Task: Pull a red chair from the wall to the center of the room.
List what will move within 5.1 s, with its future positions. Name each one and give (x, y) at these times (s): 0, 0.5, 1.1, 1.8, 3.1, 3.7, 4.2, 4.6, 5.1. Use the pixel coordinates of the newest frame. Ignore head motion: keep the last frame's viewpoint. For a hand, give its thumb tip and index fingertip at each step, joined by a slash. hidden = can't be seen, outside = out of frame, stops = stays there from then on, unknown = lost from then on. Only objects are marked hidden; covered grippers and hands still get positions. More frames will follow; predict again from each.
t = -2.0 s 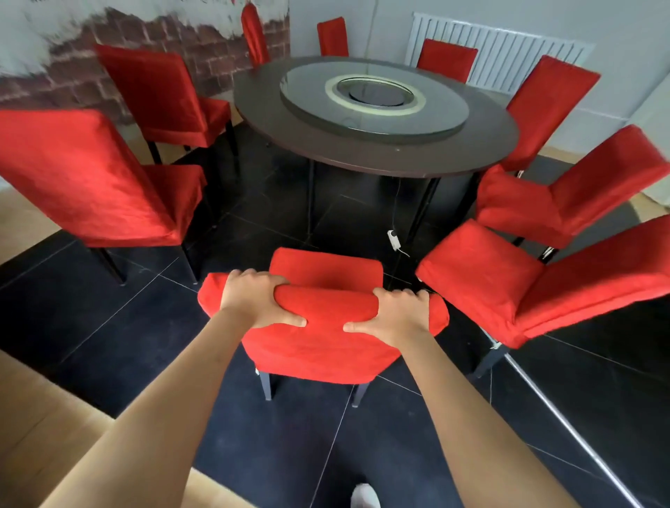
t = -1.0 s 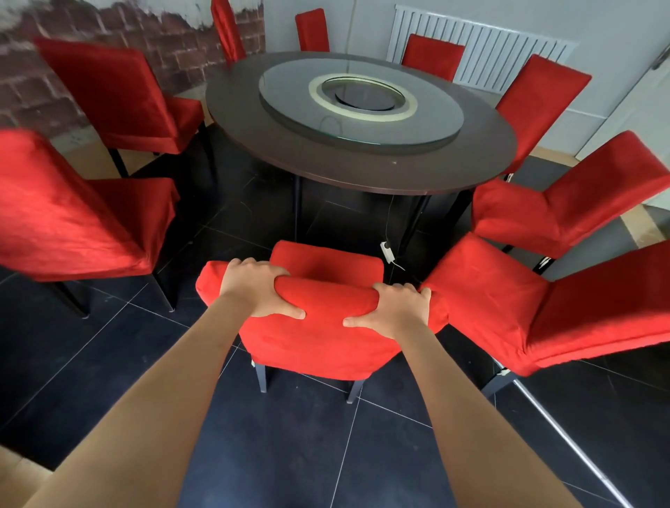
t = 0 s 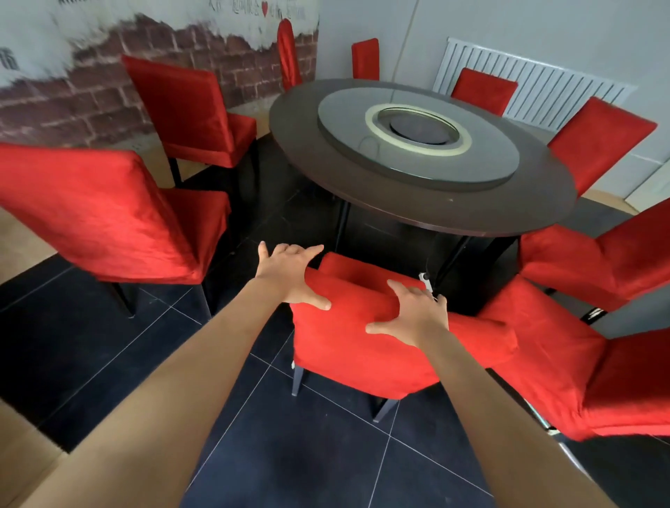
red covered chair: (372, 330) (270, 264) stops
red covered chair: (110, 220) (110, 220) (110, 220) (134, 219) (120, 235) (151, 217) (173, 196) (169, 192) (163, 193)
left hand: (330, 307)/(322, 243) (129, 261)/(121, 197) (26, 187)/(7, 139) (52, 168)/(60, 151) outside/(28, 173) (52, 161)/(84, 151) (91, 136)/(121, 131) (78, 123)/(114, 125) (69, 116)/(109, 122)
right hand: (363, 327)/(387, 280) (191, 283)/(225, 233) (76, 192)/(106, 156) (74, 175)/(110, 159) (4, 193)/(46, 197) (54, 166)/(99, 178) (95, 143)/(125, 154) (87, 139)/(111, 148) (80, 140)/(101, 149)

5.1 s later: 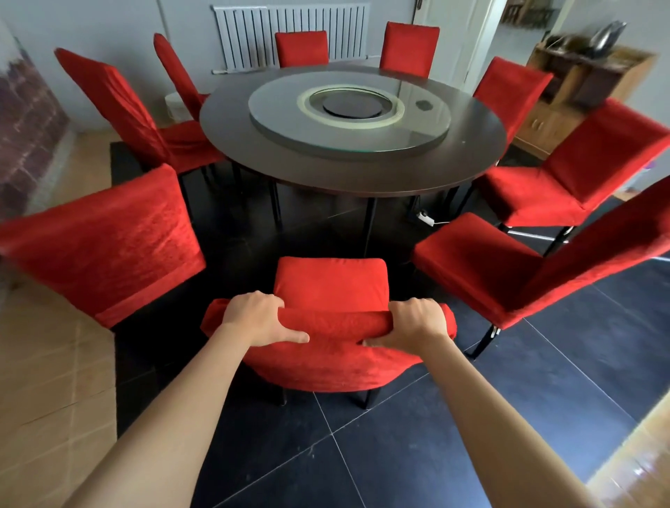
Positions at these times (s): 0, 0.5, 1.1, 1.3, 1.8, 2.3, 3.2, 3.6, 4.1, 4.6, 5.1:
red covered chair: (330, 330) (332, 315) (335, 299) (334, 300) (333, 302) (313, 301) stops
red covered chair: (115, 246) (115, 246) (115, 246) (115, 246) (115, 246) (115, 246) (115, 246) (121, 240) (122, 240) (130, 248) (136, 259)
left hand: (312, 337)/(284, 307) (315, 308)/(286, 283) (323, 283)/(294, 264) (321, 283)/(292, 262) (281, 274)/(256, 248) (73, 285)/(33, 273) (63, 214)/(39, 206) (86, 215)/(65, 210) (82, 214)/(67, 212) (67, 233)/(69, 223) (44, 251)/(62, 235)
right hand: (361, 343)/(396, 323) (360, 318)/(396, 301) (366, 292)/(399, 278) (365, 291)/(398, 277) (333, 276)/(348, 249) (161, 256)/(174, 221) (103, 198)/(116, 176) (125, 205)/(127, 183) (119, 207)/(132, 191) (111, 229)/(140, 209) (84, 255)/(134, 239)

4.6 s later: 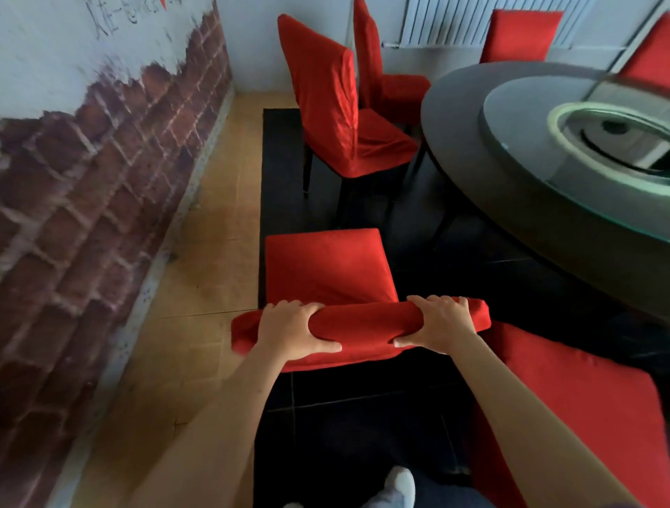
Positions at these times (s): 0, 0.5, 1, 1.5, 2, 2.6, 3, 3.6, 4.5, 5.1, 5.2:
red covered chair: (340, 309) (355, 334) (353, 342) (350, 323) (337, 297) (343, 295) (348, 277) (348, 255) (356, 253) (367, 250) (366, 250)
left hand: (344, 347)/(323, 304) (324, 382)/(318, 326) (316, 385)/(318, 330) (303, 343)/(312, 300) (266, 278)/(292, 254) (270, 270)/(300, 248) (279, 241)/(307, 223) (282, 198)/(309, 189) (288, 184)/(318, 180) (302, 179)/(328, 173) (302, 179)/(330, 172)
right hand: (389, 343)/(406, 299) (372, 400)/(414, 364) (362, 410)/(411, 381) (344, 372)/(395, 355) (294, 311)/(348, 313) (296, 301)/(351, 306) (299, 269)/(354, 277) (290, 221)/(333, 244) (294, 207)/(337, 230) (308, 203)/(354, 219) (306, 203)/(352, 214)

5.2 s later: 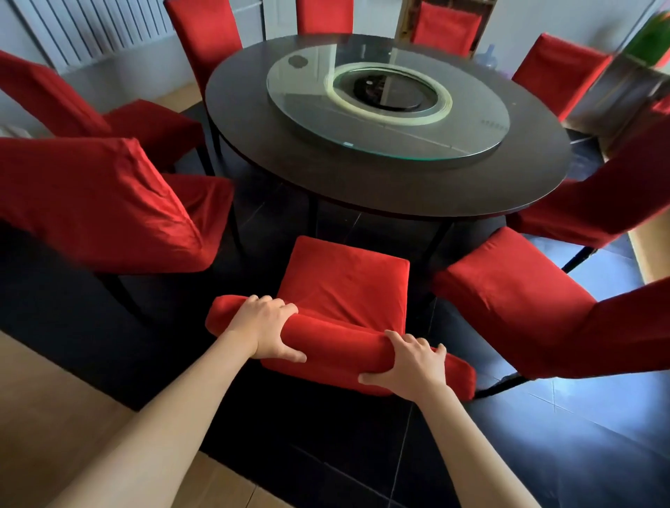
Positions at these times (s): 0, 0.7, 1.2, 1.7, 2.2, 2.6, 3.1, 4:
red covered chair: (340, 323) (315, 304) stops
red covered chair: (110, 209) (110, 209) (110, 209) (109, 207) (112, 204) (111, 204) (95, 211) (28, 211)
left hand: (309, 356)/(296, 307) (142, 279)/(118, 231) outside outside outside/(11, 131) outside/(21, 141) outside/(5, 145) outside
right hand: (355, 377)/(384, 329) (216, 277)/(241, 238) (29, 195)/(63, 149) (30, 158)/(58, 114) (45, 165)/(90, 135) (33, 163)/(101, 146) outside/(76, 168) outside

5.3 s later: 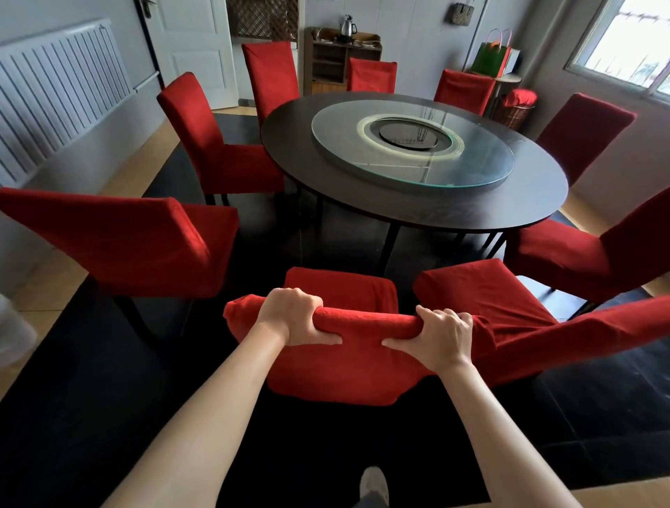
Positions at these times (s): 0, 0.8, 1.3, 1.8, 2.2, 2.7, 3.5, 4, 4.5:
red covered chair: (343, 337) (340, 319) (336, 313) (341, 309) (278, 277) stops
red covered chair: (131, 246) (131, 246) (131, 246) (131, 246) (131, 246) (131, 246) (164, 248) (170, 254) (174, 269)
left hand: (343, 336)/(314, 312) (327, 300)/(296, 285) (321, 291)/(292, 280) (324, 287)/(297, 275) (267, 275)/(251, 242) (38, 247)/(8, 216) (58, 213)/(59, 188) (63, 214)/(80, 199) (30, 226)/(66, 209)
right hand: (381, 341)/(416, 321) (360, 308)/(395, 304) (354, 297)/(387, 294) (357, 292)/(386, 283) (291, 235)/(304, 217) (105, 209)/(129, 188) (94, 197)/(121, 184) (87, 208)/(134, 206) (47, 227)/(101, 233)

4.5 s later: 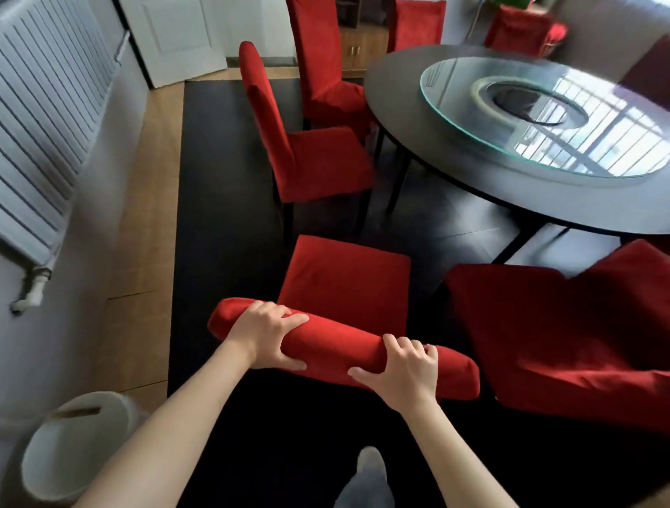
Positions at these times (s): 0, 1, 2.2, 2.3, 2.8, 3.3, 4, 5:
red covered chair: (343, 325) (336, 246) (314, 223) (314, 220) (324, 206) (330, 200) (322, 184) (249, 116)
left hand: (306, 365)/(305, 314) (300, 246)/(308, 220) (268, 217)/(288, 200) (268, 216)/(285, 199) (285, 200)/(305, 186) (294, 197)/(312, 178) (259, 148)/(264, 125) (185, 70)/(191, 51)
right hand: (349, 368)/(385, 346) (331, 252)/(367, 252) (292, 224)/(330, 239) (293, 223)/(328, 240) (307, 210)/(339, 227) (314, 202)/(347, 221) (295, 170)/(329, 176) (206, 78)/(237, 76)

